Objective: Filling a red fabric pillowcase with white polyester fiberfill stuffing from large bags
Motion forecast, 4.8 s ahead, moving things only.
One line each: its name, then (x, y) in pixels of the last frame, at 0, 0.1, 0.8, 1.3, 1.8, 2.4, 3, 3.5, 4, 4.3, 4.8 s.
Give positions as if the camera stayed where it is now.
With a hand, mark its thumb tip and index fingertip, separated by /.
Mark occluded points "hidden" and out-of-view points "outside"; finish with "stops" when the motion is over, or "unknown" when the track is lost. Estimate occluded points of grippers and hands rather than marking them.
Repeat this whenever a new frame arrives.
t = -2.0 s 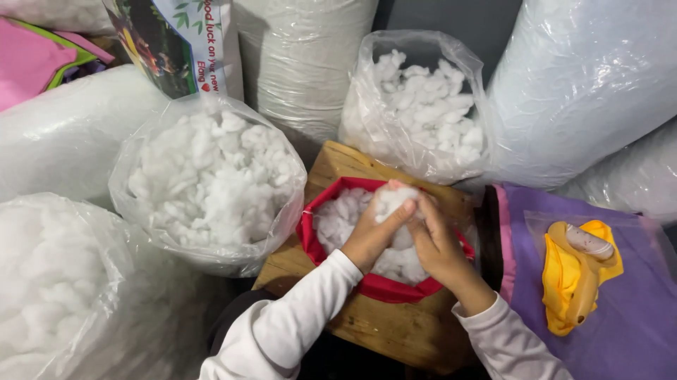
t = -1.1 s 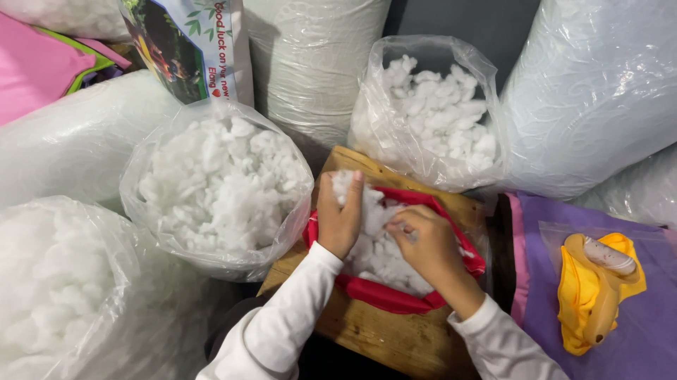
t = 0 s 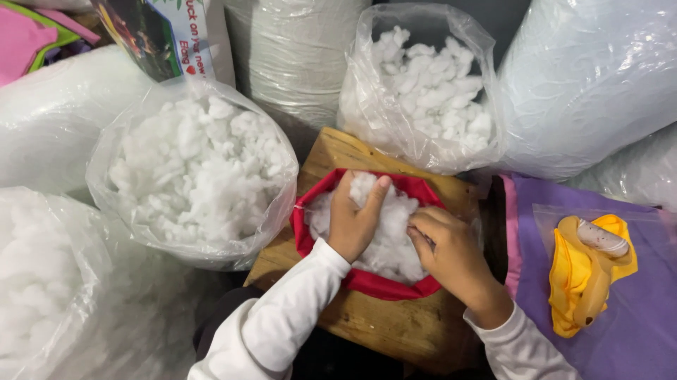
red fabric pillowcase: (374, 234) (374, 234) (374, 234) (374, 234) (374, 234) (382, 234) (395, 231) (397, 242) (398, 238) (389, 240) (386, 245)
clump of white fiberfill: (368, 193) (370, 192) (343, 181) (394, 207) hidden hidden hidden hidden hidden hidden hidden
left hand: (392, 178)/(378, 184) (393, 184)/(381, 187) (321, 149)/(331, 171) (405, 210)/(413, 203) (380, 254)/(384, 224) (328, 184)/(323, 174) (284, 194)/(305, 198) (299, 206)/(309, 206) (354, 200)/(356, 193) (365, 221)/(365, 220) (356, 287)/(374, 215)
right hand: (407, 229)/(403, 225) (423, 210)/(413, 190) (389, 264)/(387, 263) (409, 227)/(406, 222) (386, 256)/(383, 231) (487, 212)/(486, 211) (514, 249)/(520, 249) (494, 250)/(473, 225) (479, 237)/(473, 214) (404, 288)/(385, 240) (403, 296)/(381, 247)

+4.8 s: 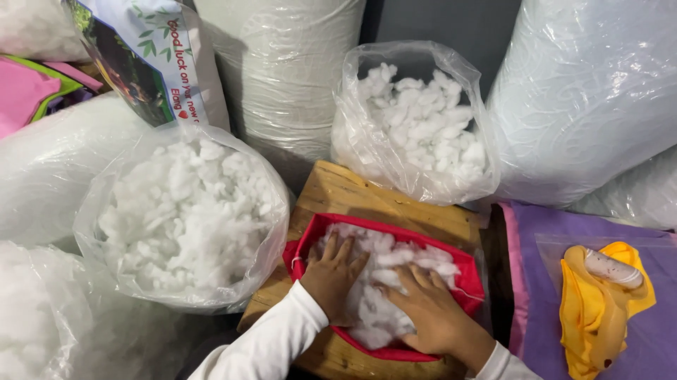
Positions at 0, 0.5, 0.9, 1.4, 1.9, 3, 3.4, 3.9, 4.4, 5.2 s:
clump of white fiberfill: hidden hidden hidden (187, 212) (263, 163) (348, 230) (322, 225) (360, 237) (328, 221) (291, 209)
left hand: (351, 331)/(368, 252) (353, 256)/(351, 240) (226, 282)/(177, 199) (179, 232)/(135, 176) (156, 219)/(171, 167) (366, 222)/(372, 207) (351, 225)/(343, 209) (363, 232)/(343, 228) (336, 216)/(339, 211) (288, 215)/(274, 201)
right hand: (402, 339)/(377, 286) (391, 304)/(383, 279) (262, 249)/(251, 227) (204, 232)/(191, 201) (248, 199)/(253, 148) (363, 294)/(384, 253) (412, 282)/(417, 268) (422, 284)/(411, 278) (394, 290)/(394, 267) (384, 306)/(368, 310)

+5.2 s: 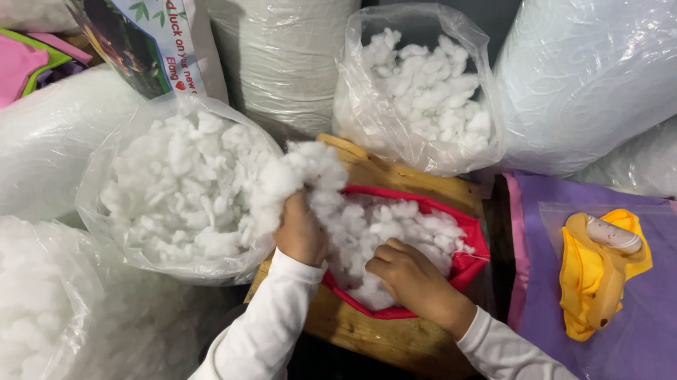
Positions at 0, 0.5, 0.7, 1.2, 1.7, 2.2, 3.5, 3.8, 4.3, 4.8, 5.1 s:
clump of white fiberfill: (299, 179) (339, 200) (345, 198) (340, 190) (364, 214) (324, 187) (363, 205) (389, 224) (337, 191) (359, 203) hidden
left hand: (297, 184)/(281, 171) (341, 203)/(341, 193) (350, 209)/(352, 198) (346, 193)/(350, 177) (384, 235)/(392, 226) (346, 212)/(351, 202) (381, 201)/(383, 191) (376, 246)/(378, 220) (344, 197)/(351, 185) (367, 202)/(372, 188) (376, 200)/(396, 197)
right hand: (393, 274)/(377, 278) (359, 277)/(377, 280) (404, 277)/(424, 219) (456, 231)/(447, 227) (432, 257)/(453, 197) (408, 241)/(416, 214) (425, 246)/(414, 244) (426, 246)/(429, 224) (393, 211)/(429, 223) (369, 233)/(371, 214) (368, 231)/(362, 231)

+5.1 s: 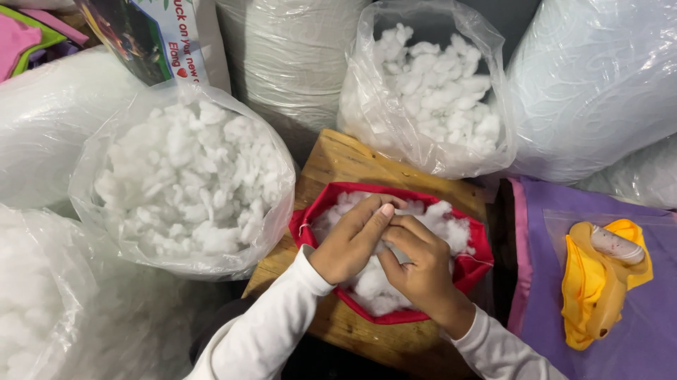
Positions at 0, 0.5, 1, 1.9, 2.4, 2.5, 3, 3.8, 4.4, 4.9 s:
red fabric pillowcase: (389, 251) (389, 251) (389, 251) (386, 250) (391, 250) (393, 249) (427, 240) (415, 239) (419, 250) (411, 243)
left hand: (388, 205)/(407, 202) (363, 214)/(381, 205) (370, 274)/(377, 241) (284, 225)/(306, 205) (312, 243)/(326, 210) (313, 229)/(321, 210) (316, 205)/(325, 197) (269, 179)/(282, 168) (359, 243)/(372, 237) (366, 230)/(365, 224)
right hand: (378, 236)/(372, 237) (352, 279)/(345, 270) (404, 271)/(402, 246) (490, 281)/(482, 250) (489, 265)/(491, 273) (488, 264)/(489, 273) (561, 259)/(552, 250) (579, 258)/(573, 255) (439, 307)/(444, 274) (439, 274)/(437, 249)

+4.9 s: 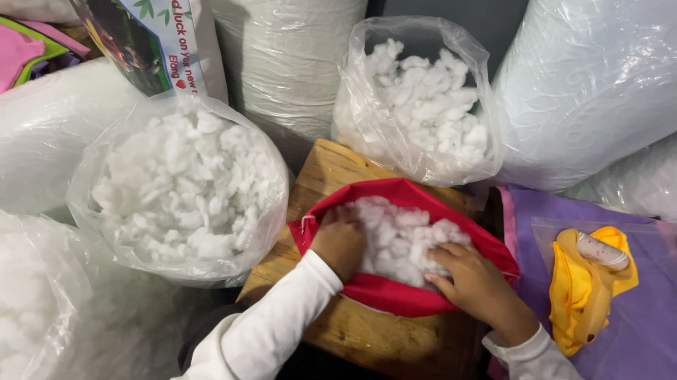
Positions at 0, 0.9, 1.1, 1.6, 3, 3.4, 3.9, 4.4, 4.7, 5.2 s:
red fabric pillowcase: (402, 248) (397, 250) (401, 252) (419, 228) (408, 263) stops
clump of white fiberfill: hidden hidden hidden hidden hidden hidden hidden (189, 189) (172, 174) (166, 150)
left hand: (358, 235)/(358, 230) (281, 233)/(300, 211) (300, 223)/(311, 224) (274, 175)/(273, 160) (361, 307)/(384, 254) (278, 216)/(282, 200) (194, 243)/(137, 184) (192, 226)/(185, 200) (197, 236)/(182, 201) (13, 180)/outside
right hand: (429, 278)/(427, 254) (507, 287)/(496, 259) (506, 278)/(492, 265) (592, 280)/(597, 251) (429, 315)/(417, 261) (373, 301)/(370, 280) (164, 181)/(156, 130) (197, 207)/(186, 198) (145, 191)/(162, 176) (183, 116)/(180, 116)

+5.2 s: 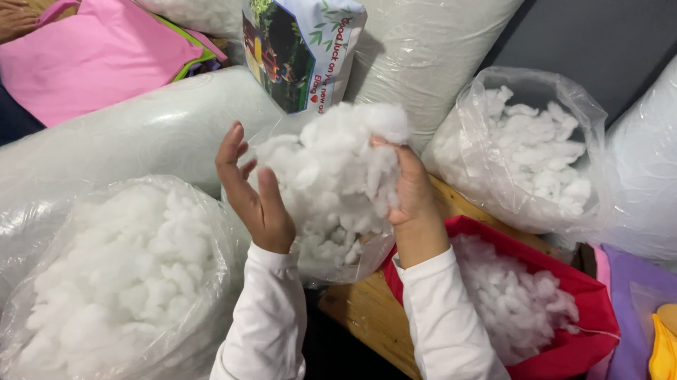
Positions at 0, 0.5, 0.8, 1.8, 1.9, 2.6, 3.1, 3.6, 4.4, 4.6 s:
clump of white fiberfill: (344, 160) (362, 172) (507, 214) (513, 264) (487, 247) (516, 263) (508, 270) (497, 259) (443, 218) (471, 240)
left hand: (263, 168)/(234, 128) (312, 186)/(316, 169) (384, 234)/(346, 142) (525, 280)/(511, 247) (509, 264)/(495, 240) (506, 260)/(523, 250) (521, 271)/(533, 266) (505, 254)/(517, 246) (465, 233)/(476, 214) (476, 247)/(491, 226)
right hand: (369, 136)/(359, 135) (364, 163)/(373, 150) (517, 226)/(528, 193) (570, 305)/(579, 305) (586, 304)/(589, 292) (552, 320)/(535, 301) (568, 309)/(563, 300) (562, 334)/(530, 322) (523, 285)/(521, 277) (493, 304)/(491, 287)

